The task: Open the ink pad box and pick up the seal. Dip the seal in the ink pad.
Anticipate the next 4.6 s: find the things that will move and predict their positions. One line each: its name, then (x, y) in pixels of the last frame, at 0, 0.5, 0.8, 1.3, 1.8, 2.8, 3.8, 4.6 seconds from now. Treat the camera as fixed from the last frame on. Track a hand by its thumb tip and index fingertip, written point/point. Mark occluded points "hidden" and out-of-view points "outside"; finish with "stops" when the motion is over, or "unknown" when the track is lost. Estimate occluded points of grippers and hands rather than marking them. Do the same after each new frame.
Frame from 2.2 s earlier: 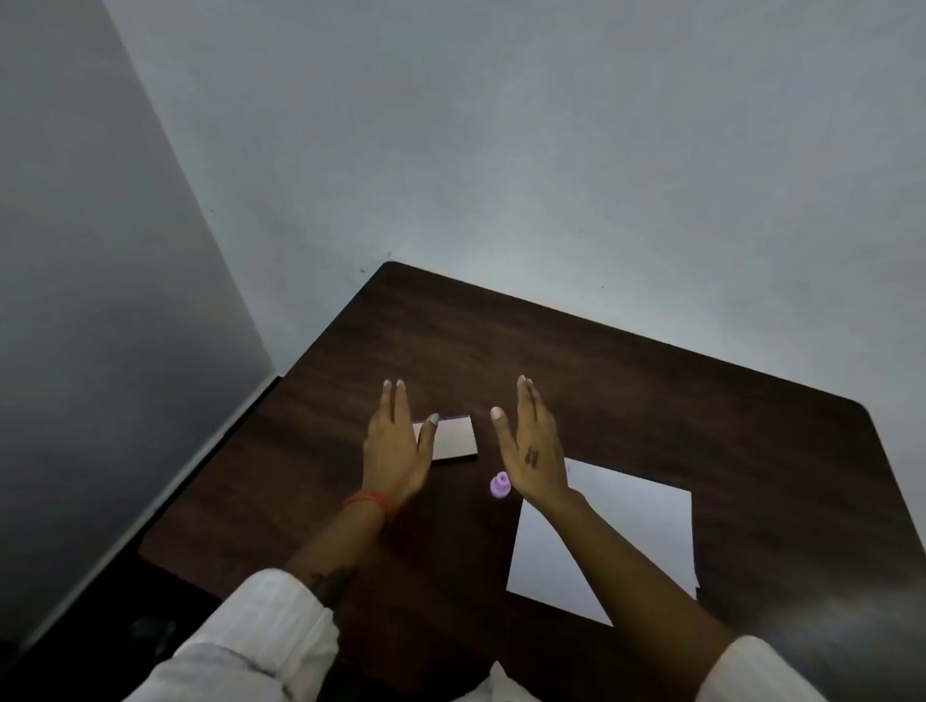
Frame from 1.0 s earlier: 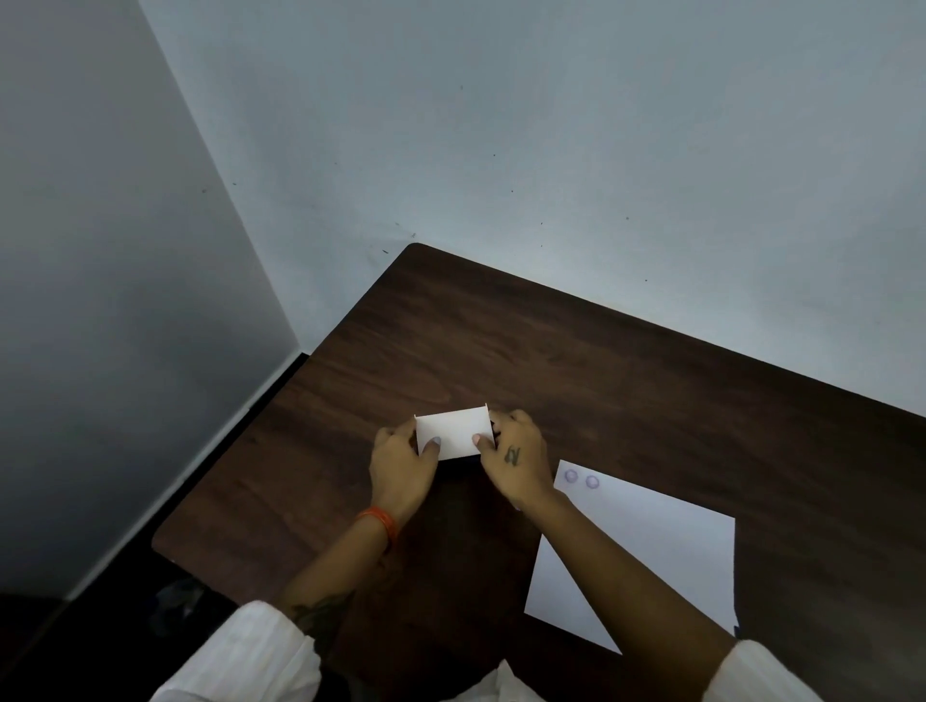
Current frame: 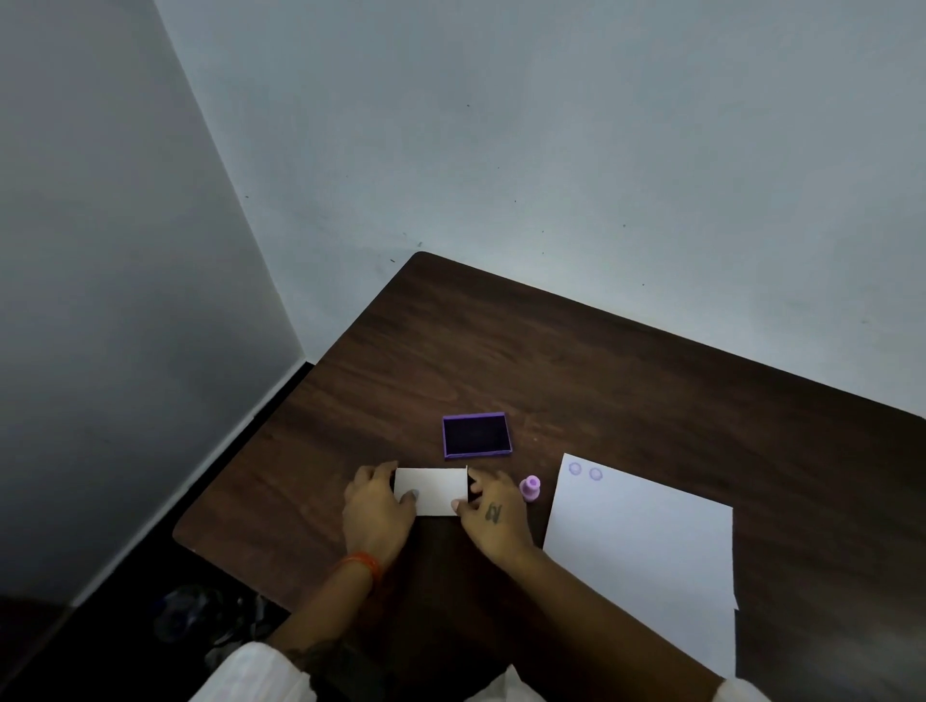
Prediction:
small lilac seal stamp: (531, 486) (531, 486) (531, 485) (540, 476) (538, 479) (569, 461) (511, 433) (460, 436)
left hand: (413, 487)/(393, 457) (518, 495)/(514, 438) (526, 491)/(532, 471) (540, 485)/(535, 466) (536, 483)/(531, 469) (533, 504)/(532, 482) (462, 451)/(441, 396) (455, 452)/(444, 403)
right hand: (453, 498)/(465, 463) (522, 468)/(538, 445) (525, 484)/(530, 480) (537, 474)/(534, 470) (534, 473)/(536, 468) (574, 473)/(562, 463) (509, 436)/(506, 423) (464, 437)/(453, 419)

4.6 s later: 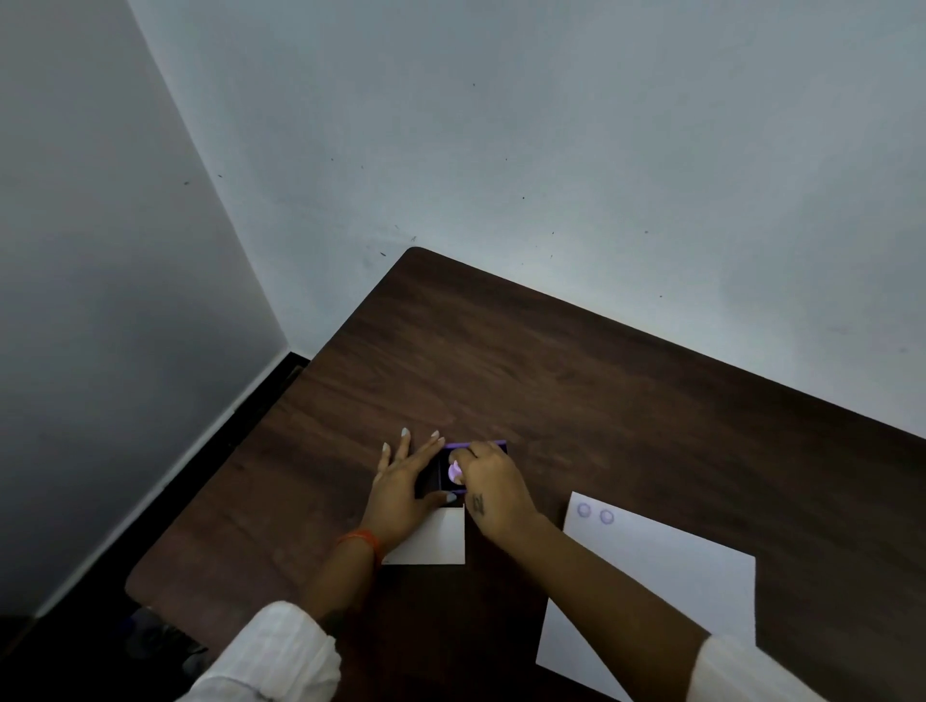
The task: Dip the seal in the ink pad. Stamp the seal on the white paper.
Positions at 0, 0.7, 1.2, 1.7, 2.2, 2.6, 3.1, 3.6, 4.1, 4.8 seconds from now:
small lilac seal stamp: (457, 470) (455, 462) (454, 462) (467, 470) (471, 462) (487, 468) (487, 469) (488, 465) (593, 504) (705, 563)
left hand: (450, 486)/(440, 428) (450, 489)/(440, 430) (451, 487)/(440, 429) (451, 488)/(439, 429) (452, 487)/(440, 429) (452, 487)/(440, 429) (453, 487)/(440, 429) (451, 488)/(441, 430) (458, 485)/(437, 427) (635, 569)/(627, 499)
right hand: (461, 472)/(449, 450) (462, 460)/(452, 446) (461, 465)/(453, 451) (474, 468)/(463, 453) (476, 458)/(469, 462) (489, 465)/(482, 455) (488, 463)/(482, 457) (494, 461)/(491, 469) (593, 511)/(581, 502) (705, 572)/(690, 558)

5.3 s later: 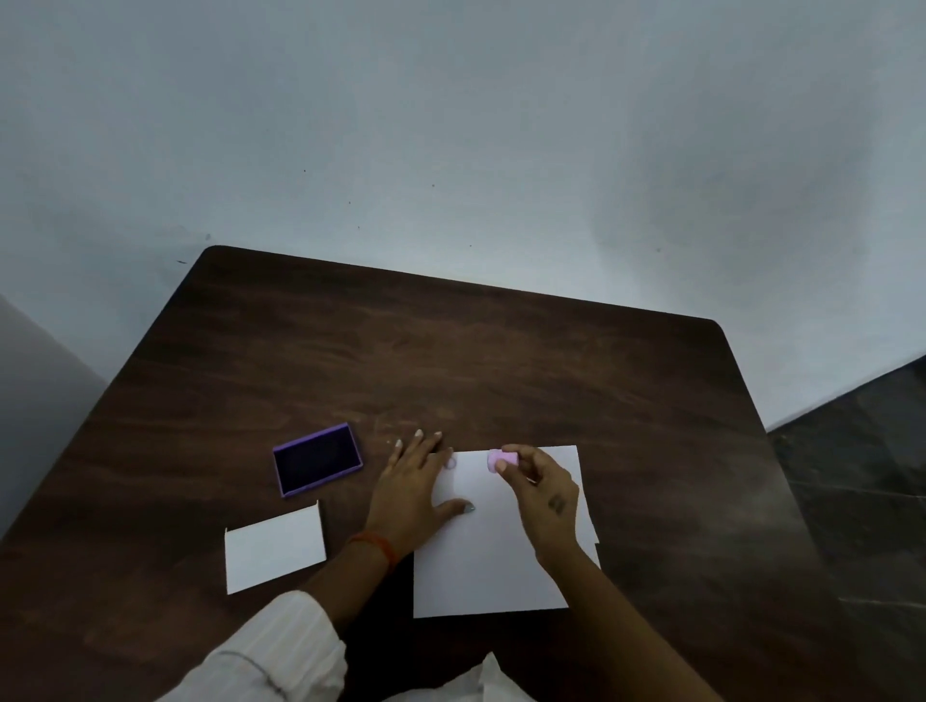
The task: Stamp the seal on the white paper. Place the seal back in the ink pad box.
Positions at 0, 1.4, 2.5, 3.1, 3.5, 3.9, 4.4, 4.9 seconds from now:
small lilac seal stamp: (502, 460) (469, 462) (516, 449) (499, 515) (494, 521) (441, 515) (419, 519) (419, 514)
round lilac seal cap: (375, 521) (375, 521) (375, 521) (375, 521) (382, 525) (398, 518) stops
left hand: (473, 495)/(451, 438) (472, 494)/(453, 442) (467, 487)/(442, 428) (392, 539)/(378, 487) (394, 528)/(387, 505) (408, 520)/(403, 491) (411, 530)/(407, 493) (413, 528)/(409, 500)
right hand: (497, 458)/(498, 455) (462, 462)/(470, 447) (512, 451)/(504, 446) (497, 519)/(488, 510) (492, 526)/(484, 517) (433, 512)/(434, 497) (400, 514)/(405, 506) (404, 512)/(414, 494)

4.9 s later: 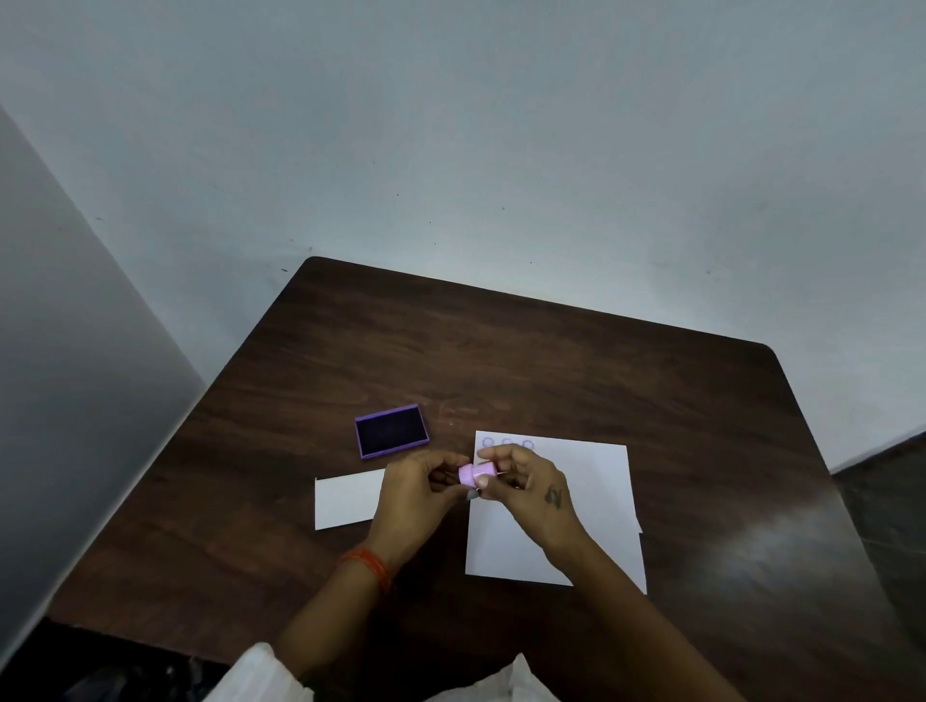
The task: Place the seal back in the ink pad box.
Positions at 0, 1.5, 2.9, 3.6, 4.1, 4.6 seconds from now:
white ink pad lid: (350, 498) (350, 498) (369, 459) (395, 441) stops
small lilac seal stamp: (482, 472) (447, 467) hidden hidden hidden (442, 478)
round lilac seal cap: (466, 476) (442, 473) hidden hidden hidden hidden
left hand: (476, 483)/(473, 460) (416, 489)/(401, 444) (350, 467)/(324, 449) (379, 454)/(360, 436) (373, 456)/(357, 437) (360, 444)/(356, 437)
right hand: (470, 466)/(478, 455) (437, 459)/(442, 464) (390, 465)/(397, 434) (418, 433)/(423, 416) stops

